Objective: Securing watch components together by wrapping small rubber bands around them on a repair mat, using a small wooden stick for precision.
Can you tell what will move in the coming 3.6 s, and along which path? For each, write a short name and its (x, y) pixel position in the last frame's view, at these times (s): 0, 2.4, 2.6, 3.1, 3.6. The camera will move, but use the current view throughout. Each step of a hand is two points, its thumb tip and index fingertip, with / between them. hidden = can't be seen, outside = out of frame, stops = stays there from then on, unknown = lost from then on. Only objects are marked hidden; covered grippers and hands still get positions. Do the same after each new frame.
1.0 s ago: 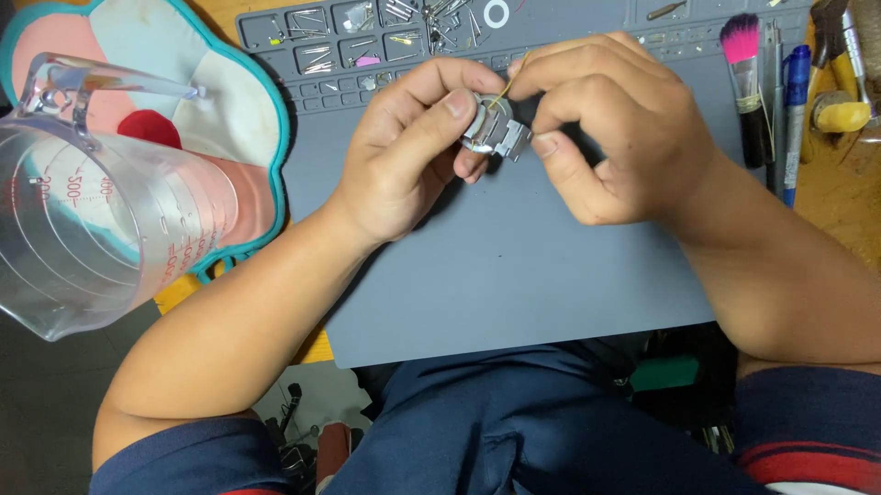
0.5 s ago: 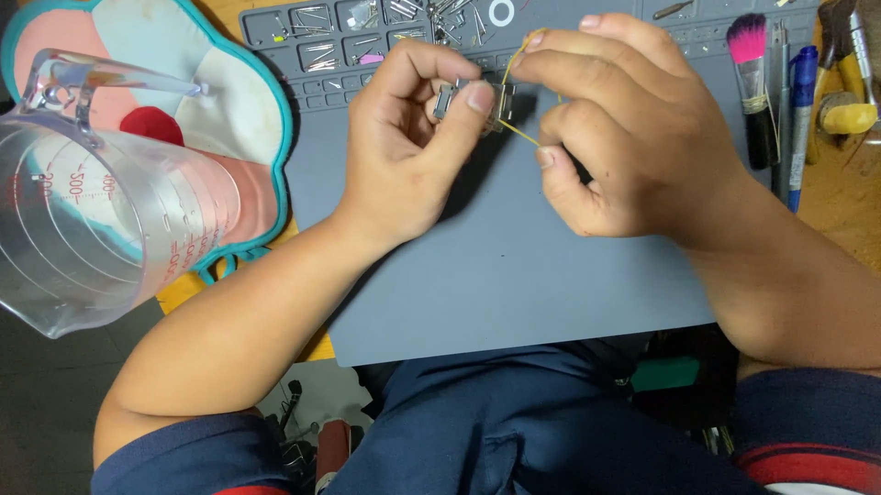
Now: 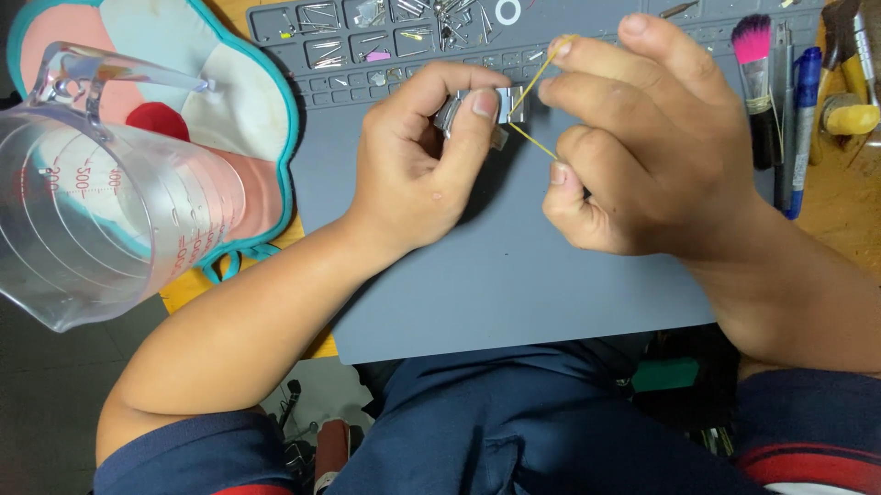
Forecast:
silver metal watch case with bracelet links: (482, 110) (472, 68) (488, 97) (513, 92) (530, 86)
left hand: (486, 96)/(503, 89) (454, 87)/(472, 11) (469, 115)/(504, 45) (497, 117)/(520, 55) (508, 108)/(531, 46)
right hand: (567, 159)/(577, 151) (507, 58)/(476, 3) (512, 80)/(491, 20) (580, 72)/(578, 79) (582, 78)/(575, 82)

